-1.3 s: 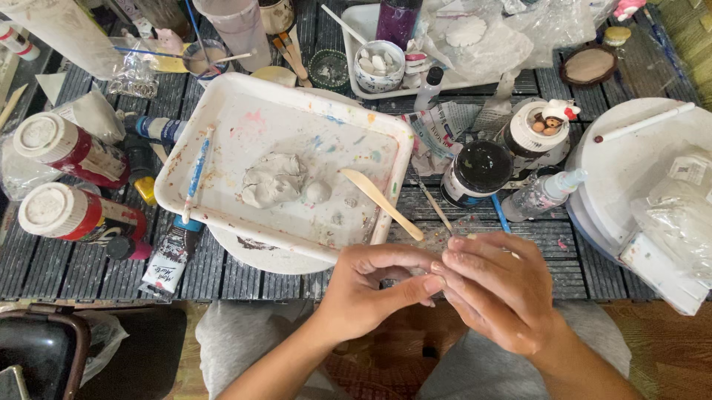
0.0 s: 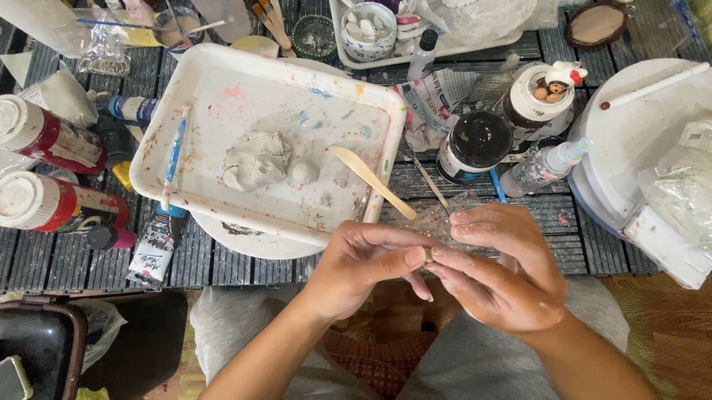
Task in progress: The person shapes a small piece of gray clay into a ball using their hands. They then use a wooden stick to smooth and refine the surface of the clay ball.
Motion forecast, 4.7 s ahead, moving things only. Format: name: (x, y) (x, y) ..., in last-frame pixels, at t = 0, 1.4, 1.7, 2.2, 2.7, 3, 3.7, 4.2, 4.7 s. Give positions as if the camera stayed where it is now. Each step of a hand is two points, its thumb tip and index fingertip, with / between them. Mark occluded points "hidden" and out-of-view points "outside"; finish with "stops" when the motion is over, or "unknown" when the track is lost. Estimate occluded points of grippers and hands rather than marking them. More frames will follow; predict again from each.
small gray clay piece: (427, 254) (429, 274) (429, 277) (427, 267) (427, 262) (424, 262) (412, 243) (422, 261) (423, 261)
left hand: (416, 254)/(434, 249) (415, 261)/(433, 270) (416, 261)/(432, 268) (412, 263)/(421, 258) (409, 261)/(424, 255) (413, 262)/(425, 254) (392, 237)/(412, 232) (412, 254)/(428, 249) (414, 265)/(430, 250)
right hand: (427, 265)/(438, 253) (428, 286)/(439, 262) (431, 292)/(440, 265) (427, 280)/(432, 254) (427, 276)/(434, 250) (423, 274)/(429, 251) (421, 274)/(428, 235) (417, 262)/(436, 253) (421, 261)/(435, 258)

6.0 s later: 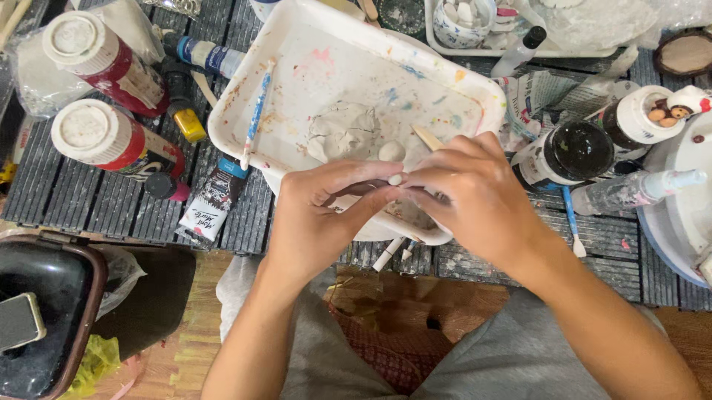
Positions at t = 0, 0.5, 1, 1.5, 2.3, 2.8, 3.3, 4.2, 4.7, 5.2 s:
small gray clay piece: (395, 179) (400, 177) (405, 177) (412, 183) (409, 178) (410, 168) (406, 167) (410, 172) (410, 167) (443, 190)
left hand: (393, 196)/(397, 165) (403, 193)/(401, 168) (405, 192)/(406, 167) (412, 197)/(415, 174) (408, 194)/(411, 169) (409, 185)/(411, 160) (405, 183)/(405, 162) (407, 187)/(409, 165) (410, 180)/(408, 159) (437, 203)/(442, 178)
right hand: (408, 202)/(405, 185) (447, 187)/(441, 158) (446, 191)/(438, 181) (441, 184)/(435, 174) (428, 208)/(420, 184) (430, 196)/(434, 177) (427, 197)/(433, 180) (425, 200)/(433, 183) (448, 198)/(451, 184) (480, 221)/(489, 197)

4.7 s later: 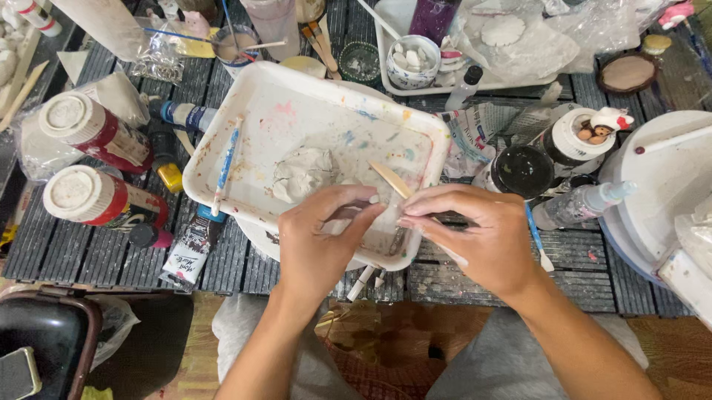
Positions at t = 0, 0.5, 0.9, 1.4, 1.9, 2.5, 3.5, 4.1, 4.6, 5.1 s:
small gray clay piece: (374, 199) (403, 218) (422, 236) (438, 244) (437, 249) (442, 255) (446, 258) (448, 267) (449, 267) (454, 273)
left hand: (376, 210)/(371, 192) (400, 231)/(399, 207) (419, 248)/(420, 227) (422, 258)/(427, 240) (417, 251)/(427, 237) (425, 259)/(431, 245) (426, 262)/(434, 234) (430, 269)/(443, 245) (431, 269)/(441, 243) (435, 274)/(440, 239)
right hand: (411, 225)/(411, 211) (442, 245)/(447, 221) (445, 260)/(458, 238) (457, 264)/(460, 245) (459, 259)/(460, 244) (461, 267)/(462, 244) (454, 274)/(459, 240) (457, 277)/(458, 251) (454, 275)/(455, 251) (464, 290)/(468, 266)

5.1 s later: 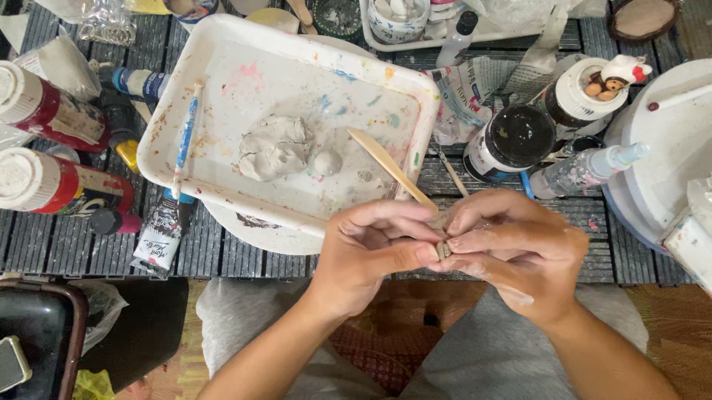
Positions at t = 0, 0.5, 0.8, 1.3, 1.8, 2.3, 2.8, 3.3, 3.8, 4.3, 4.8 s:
small gray clay piece: (443, 250) (442, 281) (447, 305) (440, 294) (446, 302) (450, 294) (454, 297) (458, 273) (442, 266) (434, 259) (430, 253)
left hand: (423, 251)/(428, 214) (428, 283)/(429, 271) (436, 308)/(434, 287) (433, 295)/(432, 282) (437, 296)/(444, 295) (440, 290)/(454, 285) (449, 298)/(446, 279) (452, 302)/(445, 270) (436, 273)/(430, 254) (430, 266)/(425, 253) (427, 262)/(424, 247)
right hand: (453, 268)/(458, 243) (453, 295)/(456, 279) (460, 322)/(463, 298) (456, 313)/(461, 292) (460, 331)/(461, 298) (468, 317)/(469, 288) (468, 327)/(472, 281) (470, 290)/(463, 267) (459, 275)/(430, 250) (486, 295)/(433, 249) (484, 302)/(445, 261)

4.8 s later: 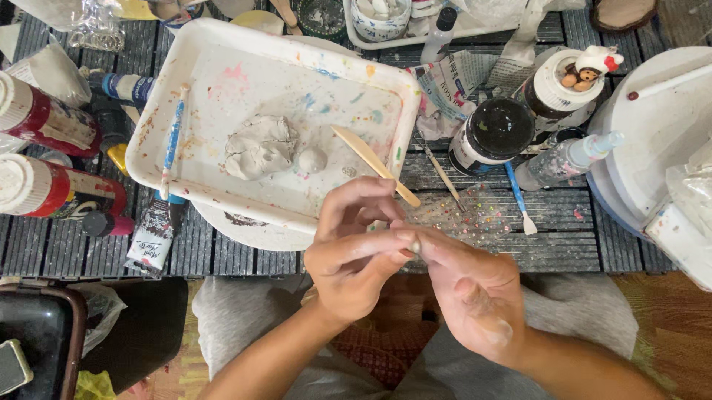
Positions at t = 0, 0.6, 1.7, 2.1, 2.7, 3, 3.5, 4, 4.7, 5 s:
small gray clay piece: (415, 246) (404, 234) (413, 242) (415, 253) (419, 255) (436, 280) (432, 270) (433, 275) (436, 292) (437, 284)
left hand: (412, 255)/(408, 240) (402, 242)/(401, 228) (398, 243)/(415, 233) (400, 254)/(417, 241) (411, 258)/(420, 246) (422, 281)/(436, 266) (416, 270)/(424, 250) (421, 274)/(430, 256) (429, 288)/(434, 280) (428, 288)/(434, 270)
right hand: (468, 292)/(430, 253) (403, 301)/(412, 225) (395, 292)/(415, 242) (396, 299)/(411, 255) (421, 307)/(430, 262) (431, 296)/(447, 275) (439, 285)/(455, 255) (442, 294)/(446, 277) (435, 305)/(445, 285) (442, 301)/(449, 277)

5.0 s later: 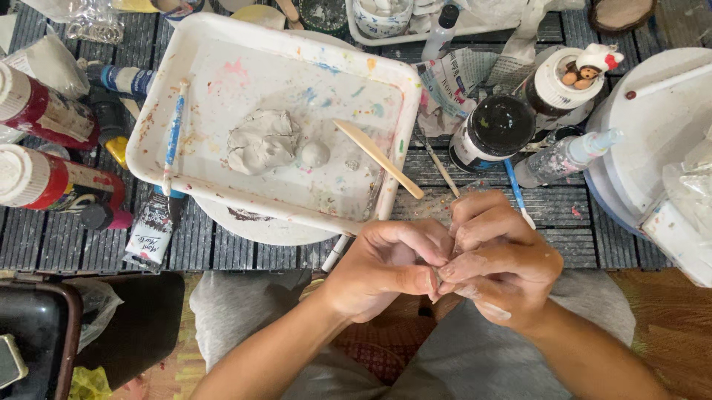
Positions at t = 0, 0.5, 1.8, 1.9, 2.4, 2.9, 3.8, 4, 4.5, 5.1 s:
small gray clay piece: (437, 279) (435, 250) (440, 253) (438, 252) (427, 236) (439, 244) (438, 259) (439, 254) (365, 191) (380, 218)
flat wooden sculpting stick: (378, 157) (378, 157) (378, 157) (378, 157) (378, 157) (378, 157) (378, 157) (378, 157) (378, 157) (485, 154)
left hand: (429, 283)/(434, 265) (422, 260)/(430, 240) (426, 253)/(436, 251) (423, 251)/(429, 250) (410, 230)/(419, 224) (421, 250)/(432, 233) (431, 271)/(429, 250) (428, 270)/(427, 243) (368, 212)/(363, 186) (379, 232)/(380, 199)
right hand: (442, 296)/(449, 272) (438, 257)/(452, 242) (432, 263)/(452, 261) (429, 266)/(450, 261) (432, 263)/(444, 241) (448, 254)/(457, 234) (456, 265)/(454, 252) (457, 261)/(454, 246) (389, 184)/(390, 146) (510, 159)/(503, 142)

